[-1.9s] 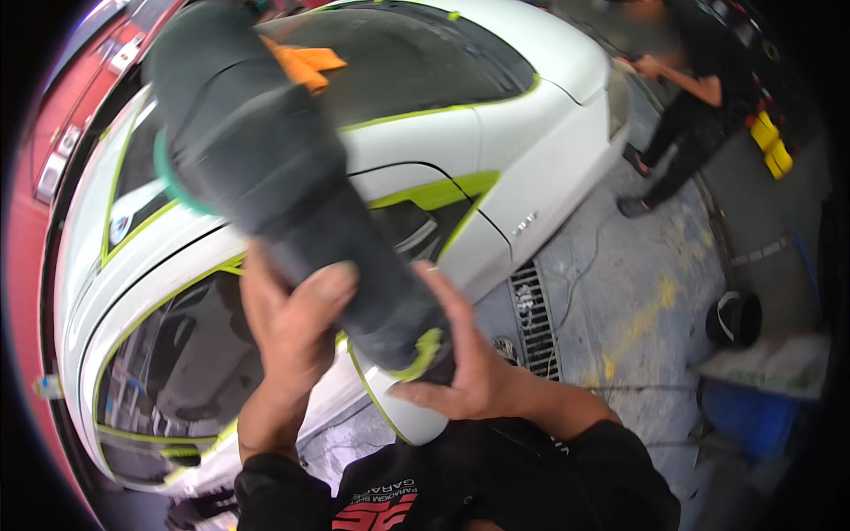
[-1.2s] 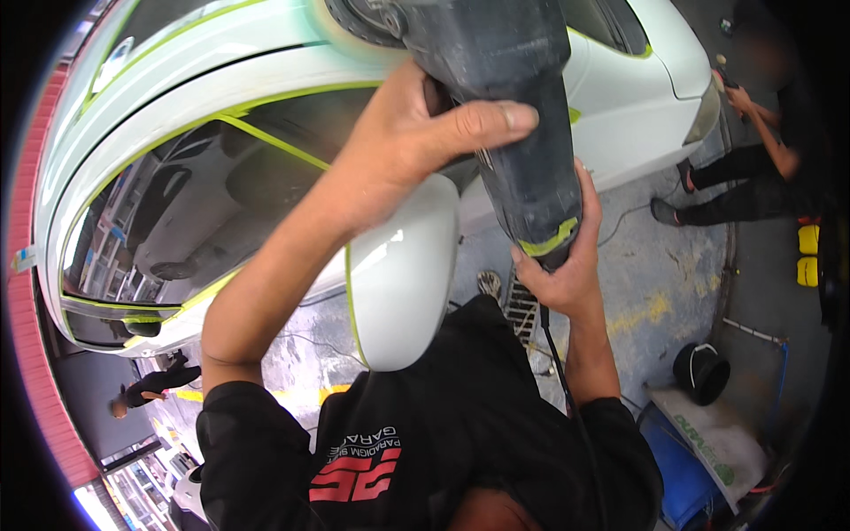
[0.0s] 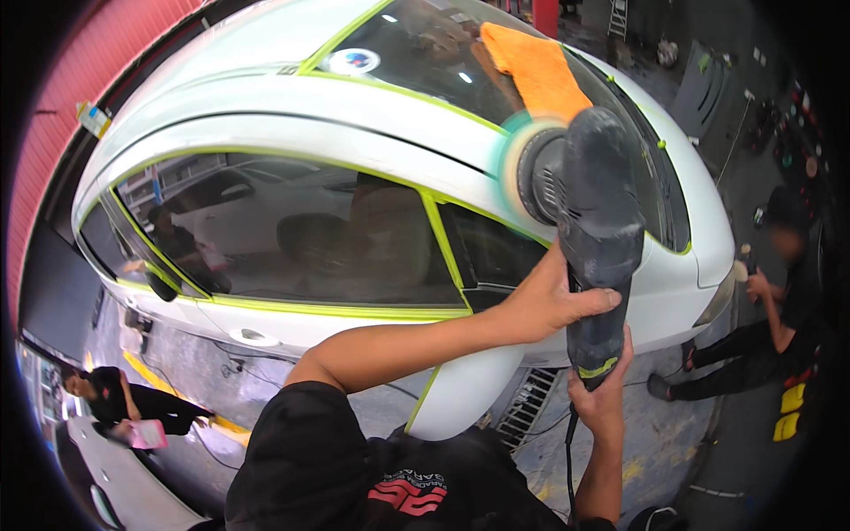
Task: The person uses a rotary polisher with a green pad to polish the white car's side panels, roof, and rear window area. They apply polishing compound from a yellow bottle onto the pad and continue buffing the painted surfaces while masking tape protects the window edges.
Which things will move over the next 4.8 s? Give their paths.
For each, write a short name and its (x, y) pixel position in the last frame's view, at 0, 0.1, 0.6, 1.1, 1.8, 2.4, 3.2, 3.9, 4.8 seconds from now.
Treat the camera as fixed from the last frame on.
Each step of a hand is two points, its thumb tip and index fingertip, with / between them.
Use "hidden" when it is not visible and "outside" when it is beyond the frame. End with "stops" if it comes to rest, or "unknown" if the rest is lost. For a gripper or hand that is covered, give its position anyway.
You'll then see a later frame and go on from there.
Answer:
dark rotary polisher with green pad: (594, 232) (551, 198) (232, 125) (515, 225) (668, 307) (497, 520) outside outside outside
left hand: (615, 301)/(599, 225) (573, 266)/(557, 186) (193, 119)/(220, 91) (511, 224)/(519, 191) (690, 336)/(675, 302) outside/(477, 442) outside outside outside/(326, 528)
right hand: (575, 376)/(621, 322) (563, 357)/(608, 290) (348, 222)/(320, 100) (535, 364)/(585, 281) (619, 396)/(650, 365) (516, 414)/(487, 389) (475, 404)/(439, 391) (491, 391)/(508, 364) (508, 363)/(513, 344)

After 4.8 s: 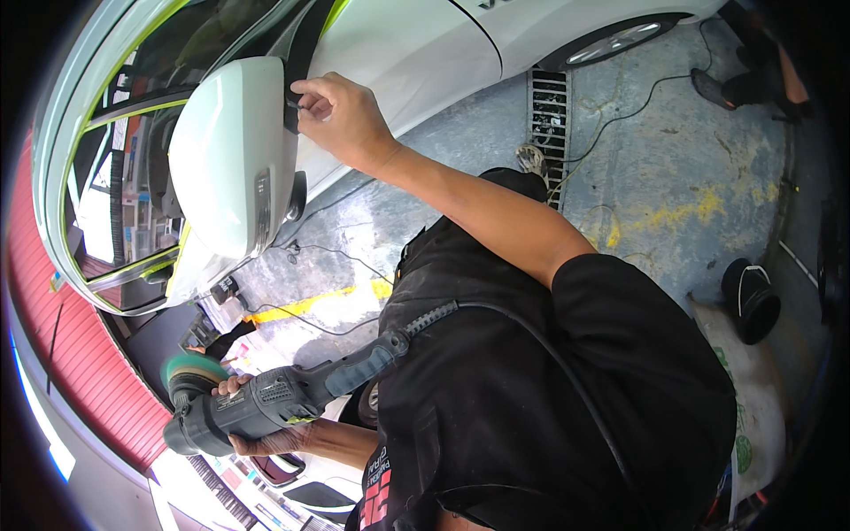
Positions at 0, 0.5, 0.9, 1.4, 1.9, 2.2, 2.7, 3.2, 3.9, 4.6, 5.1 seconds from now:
dark rotary polisher with green pad: (252, 409) (251, 400) (251, 392) (251, 384) (250, 384) (262, 387) (272, 385) (281, 385) (284, 379) (276, 378) (271, 376)
left hand: (235, 442)/(215, 390) (234, 430)/(218, 377) (234, 422)/(219, 369) (237, 412)/(223, 362) (243, 410)/(230, 363) (255, 410)/(239, 365) (264, 408)/(251, 366) (273, 407)/(261, 365) (276, 398)/(266, 360) (268, 396)/(259, 363) (264, 391)/(255, 358)
right hand: (302, 117)/(295, 91) (292, 143)/(288, 110) (305, 111)/(296, 67) (306, 91)/(279, 57) (303, 117)/(282, 53) (305, 110)/(286, 46) (311, 105)/(297, 41) (309, 100)/(304, 37) (330, 133)/(323, 83) (342, 84)/(348, 78) (421, 158)/(429, 124)

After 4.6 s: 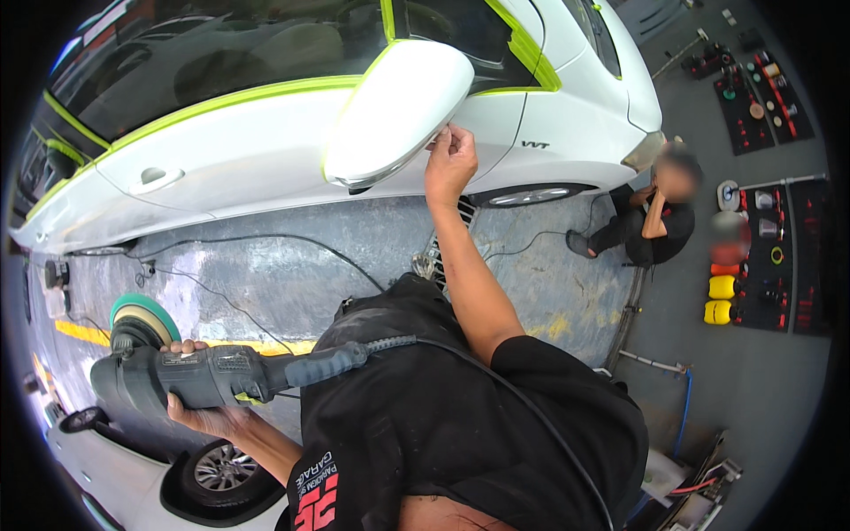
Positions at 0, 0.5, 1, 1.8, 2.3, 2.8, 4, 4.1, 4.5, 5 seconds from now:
dark rotary polisher with green pad: (190, 377) (178, 373) (159, 393) (60, 374) (26, 276) hidden hidden hidden (33, 218) (80, 255)
left hand: (173, 399)/(165, 348) (164, 392)/(157, 339) (169, 413)/(151, 363) (60, 379)/(30, 328) unknown
right hand: (443, 127)/(442, 127) (425, 211)/(437, 191) (367, 257)/(371, 242) (145, 325)/(121, 308) (87, 242)/(63, 206) unknown

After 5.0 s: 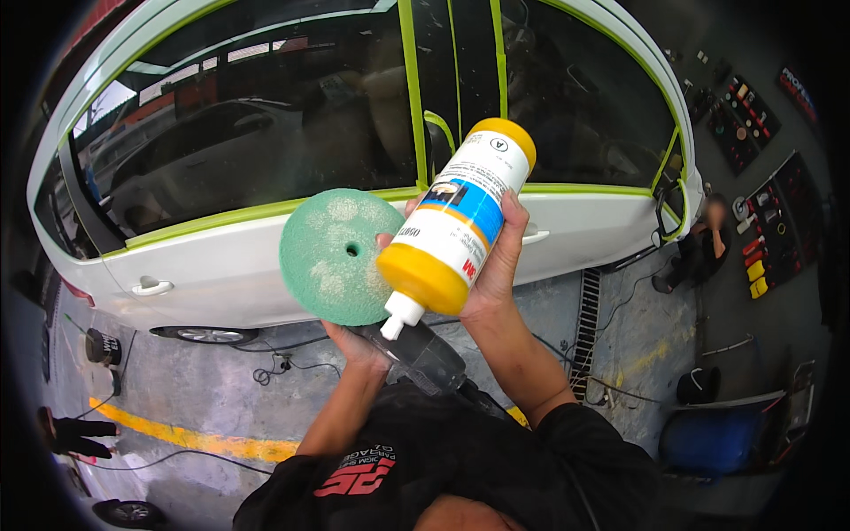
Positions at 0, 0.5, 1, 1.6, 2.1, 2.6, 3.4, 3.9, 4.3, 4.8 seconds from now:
dark rotary polisher with green pad: (379, 312) (389, 346) (392, 352) (380, 344) (392, 334) (406, 335) (387, 421) (349, 430) (343, 429) (360, 427)
yellow bottle of polishing compound: (458, 216) (491, 210) (441, 194) (492, 208) (538, 307) (527, 449) (485, 401) (402, 364) (403, 356) (394, 350)
left hand: (314, 300)/(355, 265) (336, 322)/(384, 307) (336, 320)/(385, 310) (347, 310)/(395, 306) (370, 314)/(418, 314) (402, 312)/(435, 314) (372, 395)/(384, 377) (337, 425)/(340, 413) (333, 425)/(336, 413) (344, 414)/(351, 405)
right hand: (517, 192)/(437, 187) (526, 194)/(506, 161) (462, 170)/(462, 141) (528, 186)/(511, 177) (583, 301)/(558, 281) (550, 443)/(540, 436) (480, 397)/(482, 397) (400, 372)/(402, 354) (400, 362)/(402, 358) (365, 353)/(367, 340)

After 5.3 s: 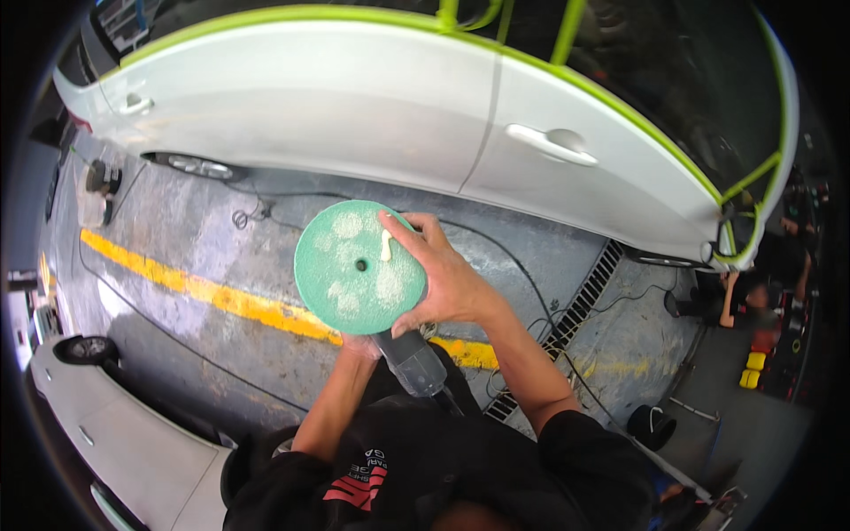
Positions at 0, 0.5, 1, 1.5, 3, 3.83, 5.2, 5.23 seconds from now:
dark rotary polisher with green pad: (388, 323) (477, 299) (510, 180) (519, 145) (704, 41) outside hidden hidden
left hand: (342, 275)/(378, 253) (401, 252)/(438, 227) (453, 142)/(510, 127) (480, 109)/(527, 99) (770, 84)/(716, 23) outside unknown
right hand: (393, 341)/(384, 215) (500, 311)/(520, 266) (715, 204)/(741, 146) (779, 143)/(791, 155) (673, 196)/(693, 127) (641, 87)/(668, 18) unknown

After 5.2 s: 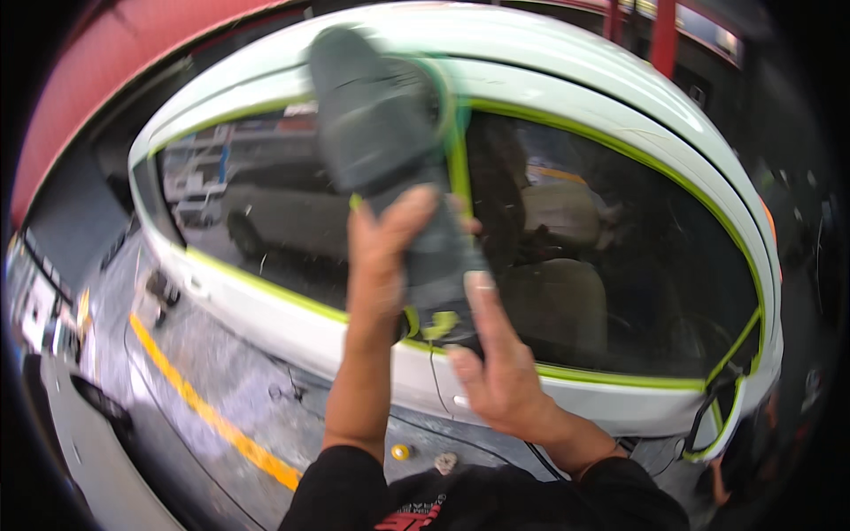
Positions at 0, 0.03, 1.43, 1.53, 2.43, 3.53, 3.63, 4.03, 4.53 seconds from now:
dark rotary polisher with green pad: (398, 179) (391, 176) (683, 261) (650, 242) (482, 187) (723, 299) (735, 317) (747, 327) (727, 291)
left hand: (413, 191)/(438, 188) (400, 189)/(430, 185) (707, 319)/(687, 266) (683, 305)/(658, 254) (516, 212)/(517, 202) (746, 357)/(734, 333) (752, 369)/(740, 337) (757, 373)/(745, 336) (748, 349)/(732, 317)
right hand: (452, 355)/(476, 276) (443, 354)/(466, 273) (624, 412)/(667, 368) (596, 405)/(645, 357) (506, 368)/(552, 296) (670, 436)/(703, 399) (680, 442)/(706, 410) (694, 439)/(716, 408) (676, 427)/(709, 387)

